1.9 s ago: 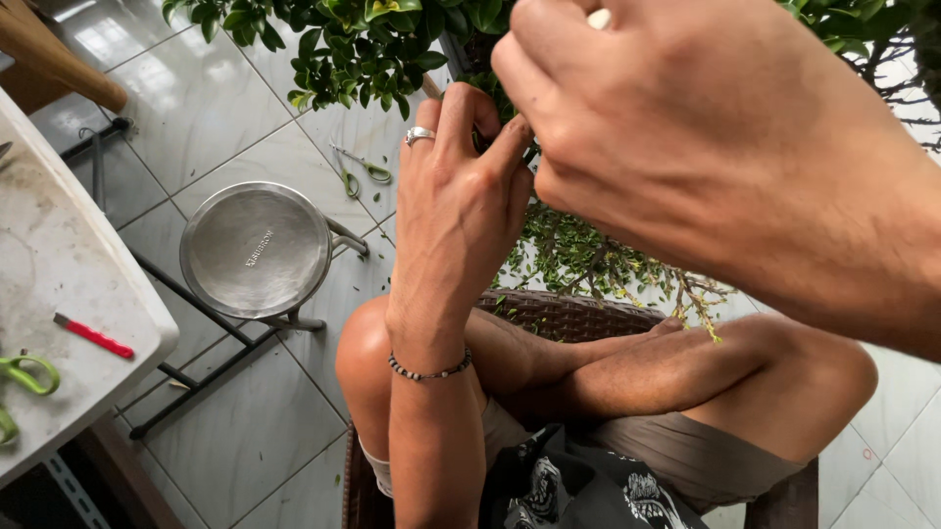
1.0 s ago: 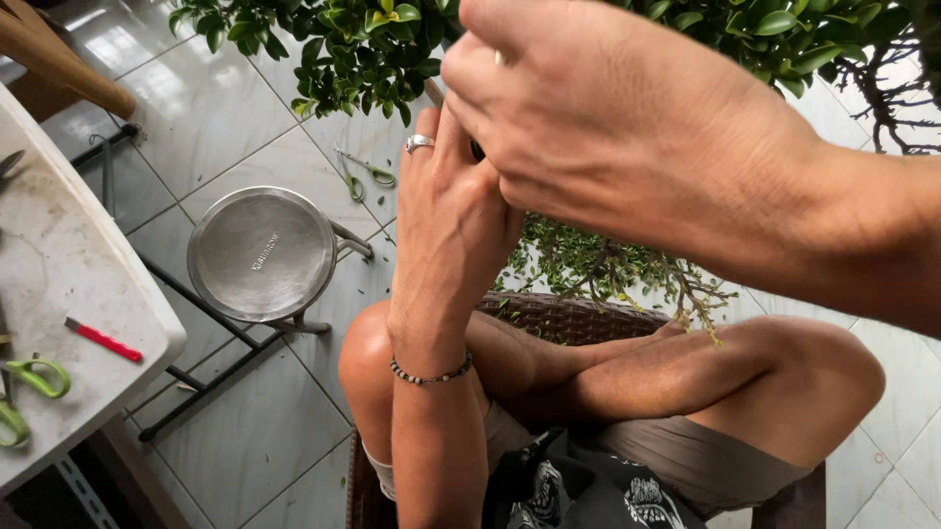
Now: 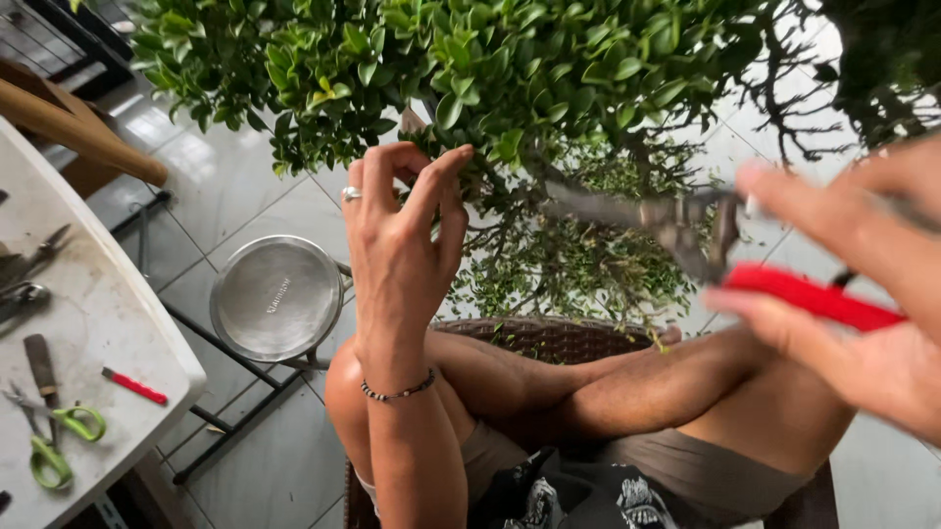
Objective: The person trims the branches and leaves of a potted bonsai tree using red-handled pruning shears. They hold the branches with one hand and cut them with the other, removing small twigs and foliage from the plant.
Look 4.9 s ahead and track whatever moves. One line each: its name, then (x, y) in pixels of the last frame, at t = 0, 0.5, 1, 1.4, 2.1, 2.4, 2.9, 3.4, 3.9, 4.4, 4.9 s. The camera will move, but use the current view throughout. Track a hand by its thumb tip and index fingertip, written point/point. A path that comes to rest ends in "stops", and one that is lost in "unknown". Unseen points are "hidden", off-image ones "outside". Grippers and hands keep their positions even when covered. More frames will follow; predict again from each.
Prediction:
red-handled pruning shears: (720, 250) (643, 208) (596, 194) (599, 193) (613, 184) (596, 192) (609, 190) (590, 191) (615, 180) (594, 191) (591, 182)
left hand: (445, 189)/(466, 156) (452, 198)/(478, 185) (449, 194)/(455, 165) (446, 195)/(445, 168) (443, 194)/(444, 169) (446, 194)/(445, 177) stops
right hand: (731, 333)/(750, 175) (632, 238)/(667, 172) (613, 232)/(627, 165) (615, 225)/(630, 158) (620, 218)/(632, 152) (606, 226)/(629, 162) (615, 222)/(637, 156) (592, 223)/(608, 163) (622, 203)/(636, 148) (596, 219)/(614, 157) (597, 214)/(621, 160)

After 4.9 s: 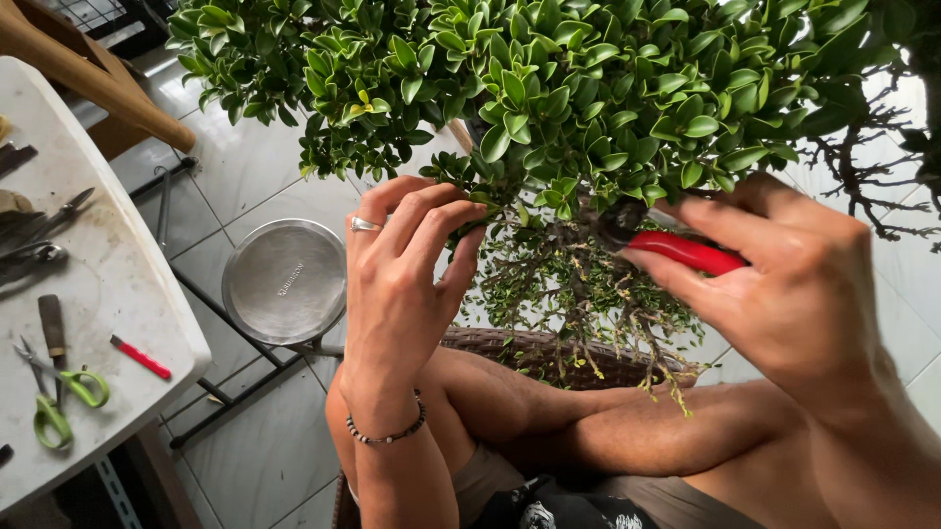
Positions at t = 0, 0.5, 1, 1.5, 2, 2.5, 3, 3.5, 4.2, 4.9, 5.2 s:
red-handled pruning shears: (635, 231) (631, 231) (636, 227) (633, 249) (624, 244) (632, 246) (624, 247) (640, 240) (665, 234) (702, 234) (716, 250)
left hand: (478, 229)/(482, 220) (481, 230)/(485, 221) (480, 229)/(481, 222) (477, 228)/(487, 202) (480, 228)/(495, 201) (477, 226)/(489, 202) (474, 229)/(488, 209) (471, 230)/(485, 208) (500, 206)/(509, 180) (518, 190)/(505, 191) (507, 187)/(503, 188)
right hand: (638, 265)/(673, 212) (635, 269)/(679, 203) (644, 257)/(685, 211) (641, 277)/(675, 218) (623, 276)/(655, 213) (650, 267)/(666, 212) (636, 281)/(655, 221) (639, 259)/(674, 202) (665, 259)/(709, 199) (691, 269)/(739, 203) (705, 286)/(759, 221)

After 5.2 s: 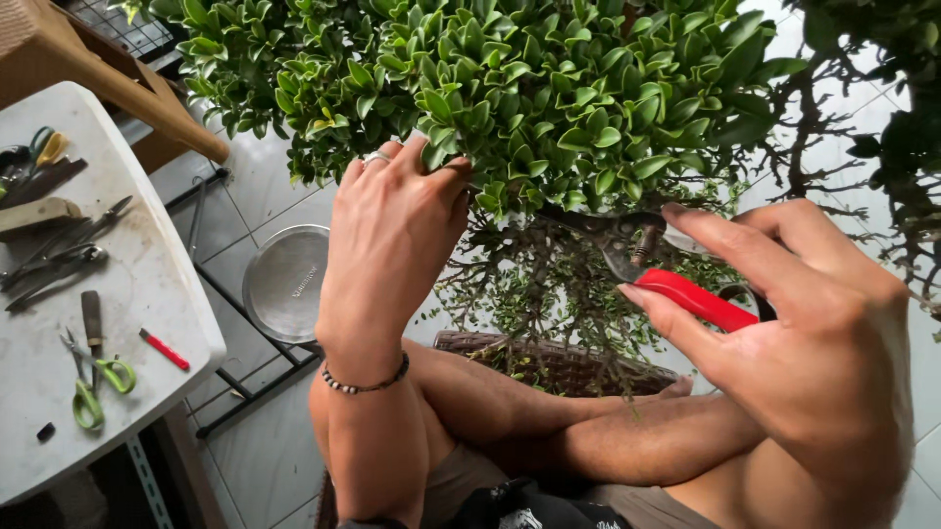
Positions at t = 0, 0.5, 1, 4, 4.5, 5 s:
red-handled pruning shears: (644, 256) (621, 256) (585, 234) hidden outside outside
left hand: (461, 196)/(458, 197) (463, 205)/(455, 209) (440, 223)/(464, 208) (470, 281)/(487, 261) (493, 280)/(478, 260) (494, 270)/(480, 257)
right hand: (636, 290)/(681, 228) (618, 292)/(645, 224) (594, 249)/(603, 185) unknown

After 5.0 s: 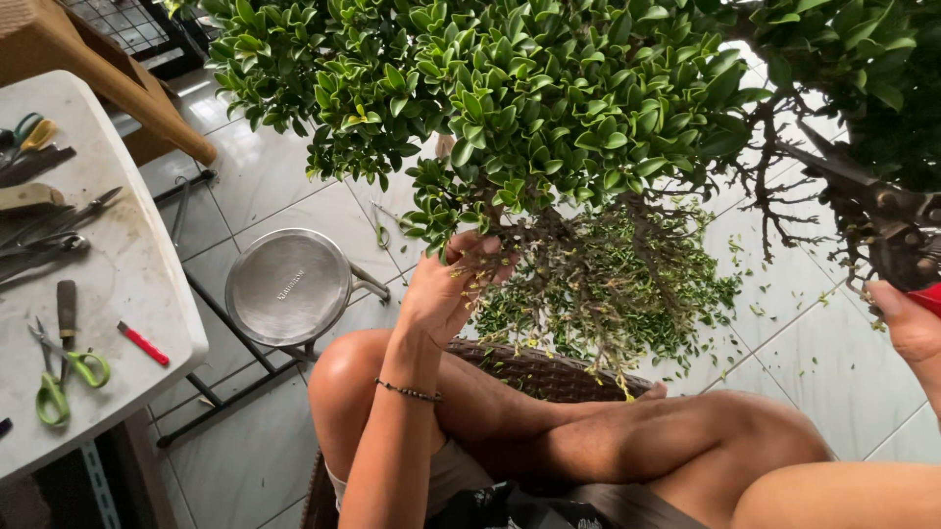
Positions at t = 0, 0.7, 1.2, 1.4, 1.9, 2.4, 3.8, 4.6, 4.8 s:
red-handled pruning shears: (903, 238) (913, 246) (916, 248) (916, 250) (881, 270) (834, 297) (579, 275) (590, 276) (588, 274)
left hand: (496, 264)/(483, 253) (493, 268)/(484, 269) (496, 271)/(500, 257) (509, 279)/(497, 266) (521, 266)/(509, 260) (483, 294)/(476, 270) (466, 231)/(469, 219) (465, 233)/(469, 218) (467, 238)/(470, 225)
right hand: (870, 290)/(837, 297) (886, 307)/(886, 281) (881, 301)/(880, 275) (887, 303)/(870, 301) unknown

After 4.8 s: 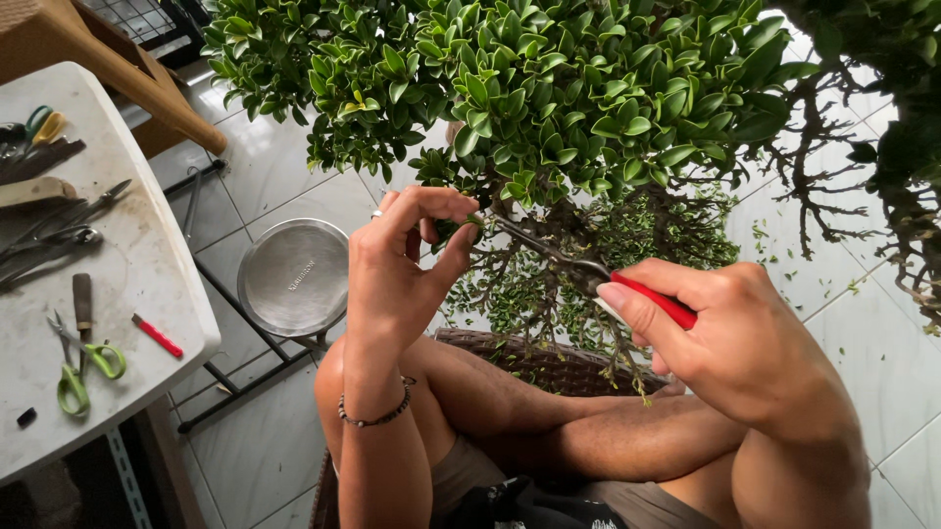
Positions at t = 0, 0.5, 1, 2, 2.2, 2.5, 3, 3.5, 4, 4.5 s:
red-handled pruning shears: (603, 275) (601, 274) (594, 279) (590, 284) (593, 280) (594, 276) (602, 280) (593, 282) (609, 293) (552, 268)
left hand: (471, 237)/(475, 224) (471, 239)/(475, 228) (473, 240)/(473, 238) (458, 244)/(475, 247) (459, 249)/(475, 250) (455, 249)/(473, 252) (475, 237)/(475, 223) (481, 232)/(484, 225) (453, 256)/(416, 207) (441, 238)/(430, 210)
right hand: (613, 306)/(622, 335) (611, 305)/(617, 316) (604, 312)/(613, 335) (601, 315)/(608, 336) (603, 313)/(613, 339) (605, 309)/(609, 320) (613, 317)/(613, 305) (600, 316)/(600, 295) (615, 349)/(645, 258) (561, 301)/(578, 244)

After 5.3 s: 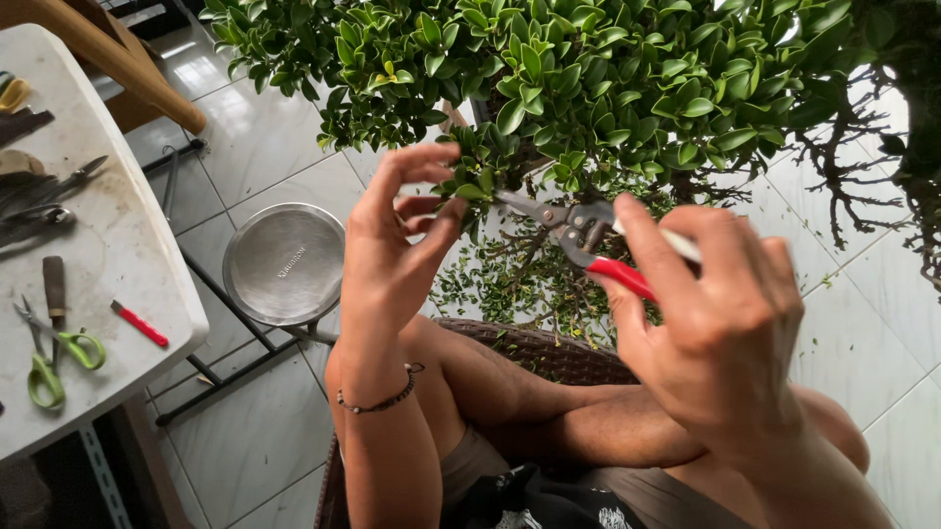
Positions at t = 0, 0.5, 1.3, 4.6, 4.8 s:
red-handled pruning shears: (594, 241) (620, 249) (594, 254) outside (888, 445)
left hand: (458, 216)/(458, 165) (464, 199)/(462, 191) (465, 241)/(428, 219) (503, 267)/(498, 264) (566, 464)/(555, 451)
right hand: (604, 274)/(632, 208) (633, 286)/(658, 217) (614, 277)/(621, 224) (936, 528)/(865, 445) (868, 477)/(847, 428)

